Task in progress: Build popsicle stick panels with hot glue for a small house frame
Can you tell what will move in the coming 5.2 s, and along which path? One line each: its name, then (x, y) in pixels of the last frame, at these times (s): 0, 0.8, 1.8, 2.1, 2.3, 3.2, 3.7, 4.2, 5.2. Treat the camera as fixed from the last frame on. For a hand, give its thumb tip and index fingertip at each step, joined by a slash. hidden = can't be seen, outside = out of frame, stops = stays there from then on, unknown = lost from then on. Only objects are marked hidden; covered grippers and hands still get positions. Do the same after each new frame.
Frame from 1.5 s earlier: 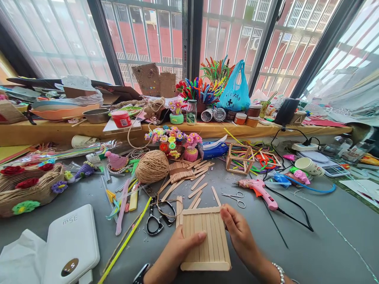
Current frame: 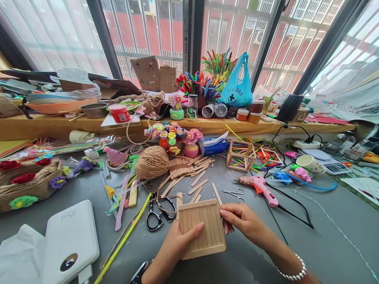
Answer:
square popsicle stick panel: (201, 229) (203, 233) (202, 234) (202, 234) (202, 234) (201, 227) (204, 235) (205, 228) (191, 215)
left hand: (205, 224)/(203, 218) (205, 227)/(205, 221) (206, 229)/(205, 218) (206, 229)/(203, 218) (206, 229)/(202, 218) (204, 223)/(202, 214) (205, 230)/(210, 219) (206, 223)/(205, 207) (194, 211)/(194, 204)
right hand: (220, 211)/(220, 226) (219, 214)/(217, 224) (220, 218)/(211, 222) (220, 218)/(211, 222) (220, 220)/(212, 224) (217, 212)/(224, 227) (221, 215)/(215, 228) (216, 208)/(207, 211) (229, 190)/(225, 192)

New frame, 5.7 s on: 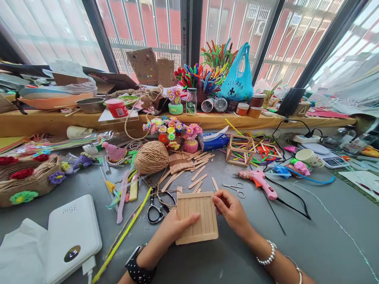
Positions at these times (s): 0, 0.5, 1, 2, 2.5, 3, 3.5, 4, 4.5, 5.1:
square popsicle stick panel: (197, 218) (198, 220) (199, 230) (196, 215) (197, 216) (196, 216) (195, 216) (194, 217) (193, 217) (189, 214)
wooden popsicle stick: hidden hidden hidden hidden hidden hidden (213, 203) (220, 198) (224, 198) (222, 209)
left hand: (200, 213)/(199, 207) (202, 213)/(202, 209) (201, 216)/(206, 214) (198, 205)/(199, 203) (199, 207)/(203, 202) (197, 207)/(202, 202) (196, 207)/(201, 204) unknown
right hand: (213, 197)/(213, 205) (217, 196)/(219, 210) (223, 204)/(223, 218) (212, 208)/(214, 216) (213, 208)/(222, 223) (212, 207)/(217, 221) (212, 203)/(213, 217) (221, 197)/(226, 215) (226, 198)/(236, 215) (227, 207)/(219, 206)

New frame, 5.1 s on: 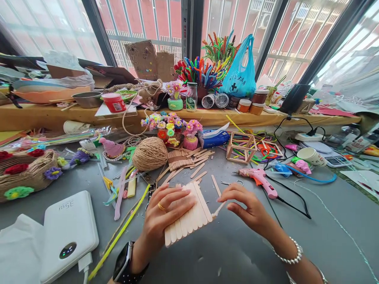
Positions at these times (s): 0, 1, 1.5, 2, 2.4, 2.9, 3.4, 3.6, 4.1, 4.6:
square popsicle stick panel: (187, 212) (195, 202) (199, 233) (190, 243) (182, 251) (196, 235) (196, 224) (196, 221) (187, 205) (179, 201)
wooden popsicle stick: (221, 207) (213, 204) (209, 208) (207, 206) (201, 206) (199, 207) (202, 206) (202, 204) (221, 182) (224, 203)
left hand: (179, 210)/(194, 203) (195, 210)/(202, 205) (197, 209)/(198, 215) (195, 201)/(196, 214) (194, 207)/(191, 224) (191, 208)/(194, 216) (190, 213)/(198, 213) (190, 212)/(196, 212) (194, 222)/(199, 217) (193, 214)/(201, 211)
right hand: (226, 206)/(218, 205) (218, 209)/(209, 205) (211, 212)/(207, 215) (205, 209)/(198, 206) (203, 209)/(201, 213) (201, 208)/(198, 214) (205, 208)/(203, 213) (205, 208)/(202, 213) (223, 182)/(221, 184) (208, 216)/(207, 210)

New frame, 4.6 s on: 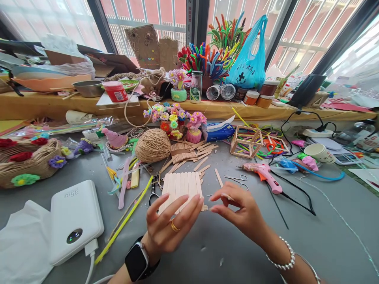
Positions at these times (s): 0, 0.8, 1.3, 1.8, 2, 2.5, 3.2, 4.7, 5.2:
wooden popsicle stick: (229, 197) (224, 212) (220, 223) (216, 223) (215, 221) (213, 220) (222, 195) (204, 203) (203, 201)
right hand: (212, 209)/(211, 203) (213, 209)/(207, 209) (214, 213)/(207, 209) (213, 212)/(206, 207) (212, 212)/(205, 206) (213, 209)/(204, 207) (221, 192)/(215, 188) (199, 207)/(199, 221) (204, 198)/(207, 221)

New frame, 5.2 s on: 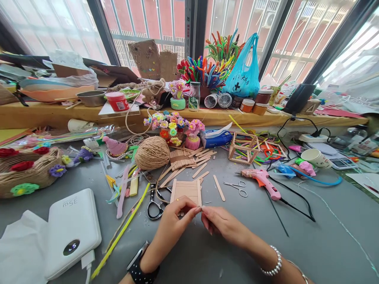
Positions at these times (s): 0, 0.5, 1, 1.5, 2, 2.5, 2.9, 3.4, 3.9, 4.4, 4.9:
wooden popsicle stick: (202, 208) (202, 209) (201, 208) (202, 209) (202, 209) (204, 218) (202, 213) (202, 213) (202, 210) stops
left hand: (200, 208)/(199, 215) (199, 207)/(197, 216) (199, 206)/(197, 216) (200, 208)/(199, 218) (200, 209)/(198, 220) (204, 220)/(204, 216) (201, 211)/(197, 219) (199, 212)/(197, 221) (199, 210)/(197, 220) stops
right hand: (203, 205)/(206, 229) (203, 202)/(206, 223) (202, 204)/(205, 222) (204, 209)/(205, 220) (202, 207)/(203, 222) (205, 214)/(207, 231) (204, 211)/(207, 229) (202, 211)/(206, 225) (201, 207)/(204, 221) (202, 206)/(201, 220) (203, 204)/(201, 215)

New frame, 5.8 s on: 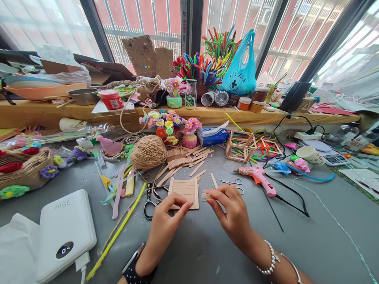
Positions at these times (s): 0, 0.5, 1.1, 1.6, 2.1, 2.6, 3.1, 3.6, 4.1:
wooden popsicle stick: (209, 196) (205, 197) (202, 220) (199, 215) (201, 201) (200, 199) (201, 199) (202, 201) (205, 203)
left hand: (190, 202)/(189, 208) (171, 188)/(161, 172) (205, 221)/(205, 227) (203, 220)/(206, 216) (195, 210)/(201, 202) (194, 209)/(200, 200) (195, 211)/(202, 200) (195, 215)/(202, 203) (198, 217)/(205, 204)
right hand: (210, 199)/(204, 193) (207, 200)/(200, 198) (203, 202)/(205, 211) (206, 199)/(199, 192) (209, 197)/(200, 189) (208, 197)/(200, 199) (209, 197)/(207, 202) (210, 199)/(210, 206) (213, 190)/(212, 204)

